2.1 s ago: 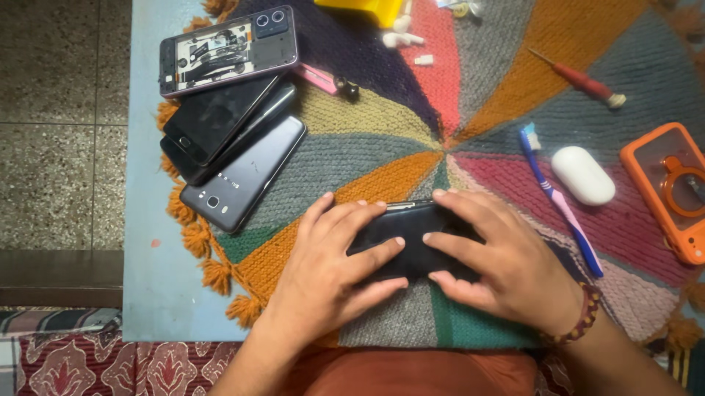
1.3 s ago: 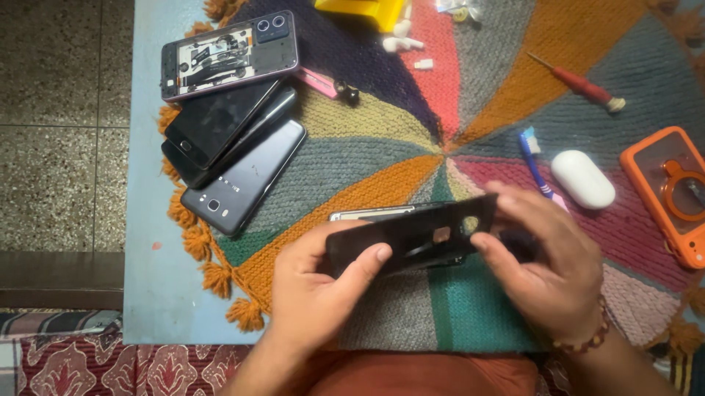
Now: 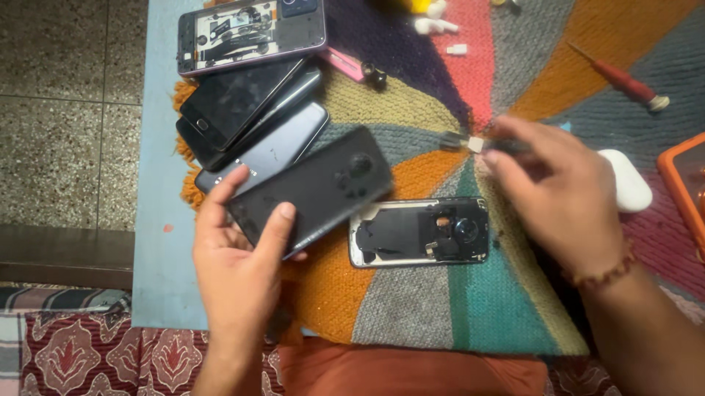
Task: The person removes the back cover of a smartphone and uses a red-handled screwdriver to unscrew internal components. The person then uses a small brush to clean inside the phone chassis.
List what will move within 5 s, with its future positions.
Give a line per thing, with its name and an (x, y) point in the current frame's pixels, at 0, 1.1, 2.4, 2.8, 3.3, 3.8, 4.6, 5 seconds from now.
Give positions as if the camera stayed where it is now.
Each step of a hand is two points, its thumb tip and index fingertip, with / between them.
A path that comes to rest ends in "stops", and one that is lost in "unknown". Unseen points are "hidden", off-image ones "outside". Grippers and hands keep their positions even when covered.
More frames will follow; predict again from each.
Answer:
black phone back cover: (311, 192) (272, 75) stops
smartphone chassis: (420, 232) (416, 233) (436, 223) (420, 212) (431, 214) (449, 197) stops
black inner phone frame with camera lens: (427, 231) (413, 227) (457, 184) (467, 73) outside outside stops
red-handled screwdriver: (624, 80) (624, 80) (624, 80) (624, 80) (624, 80) outside outside outside
small black component with metal connector: (465, 143) (469, 100) stops
left hand: (288, 210)/(250, 171) (374, 273)/(347, 181) (408, 246)/(378, 118) (381, 250)/(327, 99) (394, 278)/(352, 131) (420, 276)/(396, 151) (445, 265)/(433, 152) (446, 262)/(429, 150)
right hand: (487, 166)/(492, 131) (458, 275)/(445, 196) (502, 246)/(501, 176) (574, 147)/(574, 114) (599, 27)/outside outside outside (540, 248)/(547, 208)

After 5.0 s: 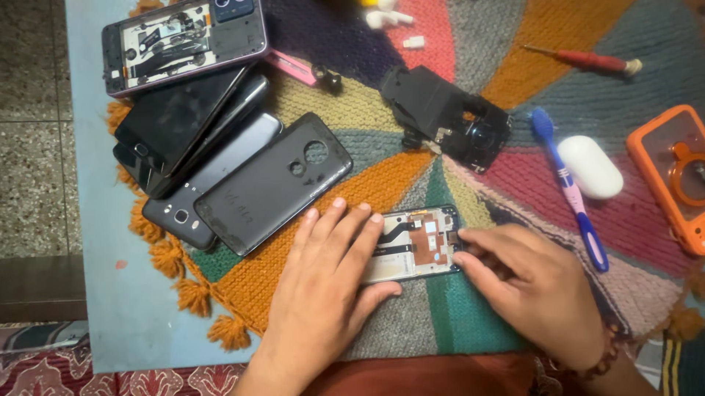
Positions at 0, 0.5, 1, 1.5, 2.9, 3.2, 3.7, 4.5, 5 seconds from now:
black phone back cover: (273, 183) (273, 183) (273, 183) (273, 183) (273, 183) (273, 183) (273, 183) (314, 195) (315, 202)
smartphone chassis: (391, 245) (391, 245) (410, 250) (431, 247) (431, 246) (434, 244) (436, 250) stops
red-handled screwdriver: (586, 59) (581, 57) (535, 127) (466, 232) (400, 226) hidden hidden hidden hidden
left hand: (397, 289)/(376, 218) (392, 297)/(360, 213) (370, 301)/(333, 224) (385, 310)/(367, 256) (383, 307)/(369, 264) (381, 306)/(370, 264) (376, 305)/(356, 246) (376, 269)/(349, 216) (374, 271)/(356, 229)
right hand: (463, 266)/(466, 237) (592, 84)/(605, 52) (597, 119)/(594, 107) (499, 262)/(486, 237) (402, 255)/(421, 224) (425, 291)/(405, 253) (404, 267)/(417, 234) (395, 262)/(440, 242) (404, 276)/(399, 242)

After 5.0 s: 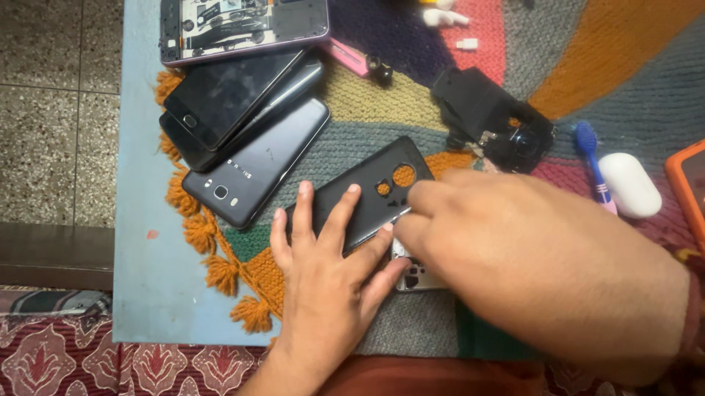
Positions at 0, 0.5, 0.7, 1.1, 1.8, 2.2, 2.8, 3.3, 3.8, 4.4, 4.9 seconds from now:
left hand: (401, 268)/(391, 229) (402, 269)/(394, 229) (400, 269)/(393, 235) (404, 272)/(405, 246) (400, 274)/(401, 254) (399, 275)/(401, 252) (405, 269)/(406, 246) (403, 268)/(405, 237) (397, 269)/(377, 222) (390, 274)/(381, 219) (396, 268)/(382, 219)
right hand: (436, 274)/(434, 246) (447, 282)/(424, 248) (434, 275)/(433, 247) (448, 271)/(436, 225) (447, 273)/(435, 252) (450, 267)/(429, 241) (482, 270)/(447, 232) (464, 264)/(462, 236) (454, 281)/(438, 248) (439, 281)/(413, 246) (437, 281)/(413, 244)

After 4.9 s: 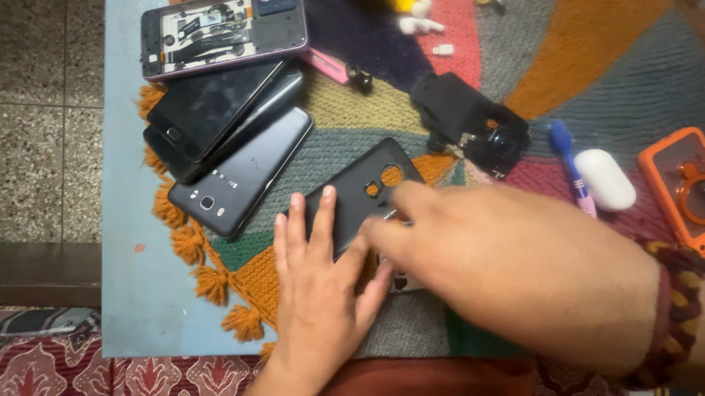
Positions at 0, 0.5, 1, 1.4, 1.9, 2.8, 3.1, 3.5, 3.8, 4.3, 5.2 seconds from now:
red-handled screwdriver: hidden hidden hidden hidden hidden (425, 234) (432, 232) (435, 232) (435, 252) (412, 251) hidden
right hand: (422, 280)/(399, 246) (439, 278)/(409, 247) (444, 273)/(418, 237) (440, 269)/(395, 226) (444, 276)/(397, 232) (452, 270)/(438, 248) (453, 267)/(431, 244) (440, 267)/(438, 234) (445, 277)/(463, 252) (417, 281)/(438, 254) (406, 320)/(410, 286)

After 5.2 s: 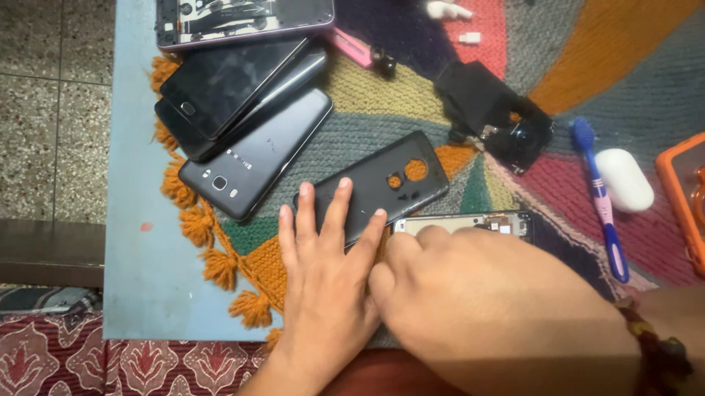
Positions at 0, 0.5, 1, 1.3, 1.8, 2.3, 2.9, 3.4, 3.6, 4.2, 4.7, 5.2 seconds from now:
smartphone chassis: (464, 246) (464, 246) (464, 246) (464, 246) (464, 246) (464, 246) (463, 247) (462, 248) (459, 248) (483, 247) (472, 248) (472, 248)
red-handled screwdriver: hidden hidden hidden hidden hidden hidden hidden (404, 266) (419, 277) (446, 277) hidden hidden
left hand: (381, 276)/(383, 213) (388, 274)/(400, 226) (395, 285)/(390, 215) (390, 280)/(384, 204) (388, 281)/(380, 203) (389, 265)/(390, 214) (401, 286)/(397, 251) (402, 272)/(410, 241) (409, 277)/(411, 252) (437, 280)/(431, 253) (404, 297)/(402, 279) (406, 294)/(402, 274)
right hand: (417, 313)/(421, 279) (413, 316)/(420, 284) (429, 314)/(409, 256) (450, 320)/(452, 295) (442, 310)/(441, 283) (420, 308)/(418, 274) (423, 309)/(406, 280) (471, 296)/(470, 220) (469, 291)/(468, 226) (449, 323)/(447, 243) (459, 308)/(436, 276) (467, 290)/(442, 255)

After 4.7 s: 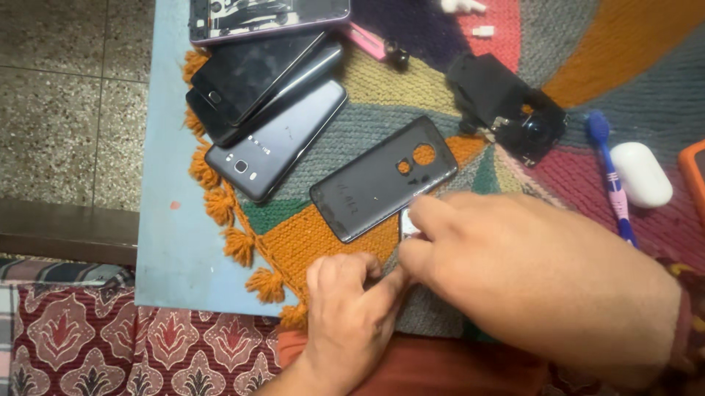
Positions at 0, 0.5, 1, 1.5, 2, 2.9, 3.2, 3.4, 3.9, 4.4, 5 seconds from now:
left hand: (409, 285)/(407, 267) (411, 281)/(407, 262) (411, 282)/(408, 262) (409, 282)/(408, 263) (411, 284)/(408, 264) (414, 273)/(408, 259) (413, 273)/(408, 258) (405, 274)/(404, 257) (404, 276)/(405, 256) (396, 278)/(391, 253) (396, 276)/(390, 253)
right hand: (459, 295)/(437, 263) (468, 278)/(445, 244) (467, 276)/(443, 245) (453, 282)/(438, 243) (489, 277)/(454, 249) (459, 265)/(461, 245) (462, 265)/(457, 243) (461, 290)/(455, 266) (476, 303)/(463, 275) (461, 304)/(438, 278) (455, 296)/(445, 275)

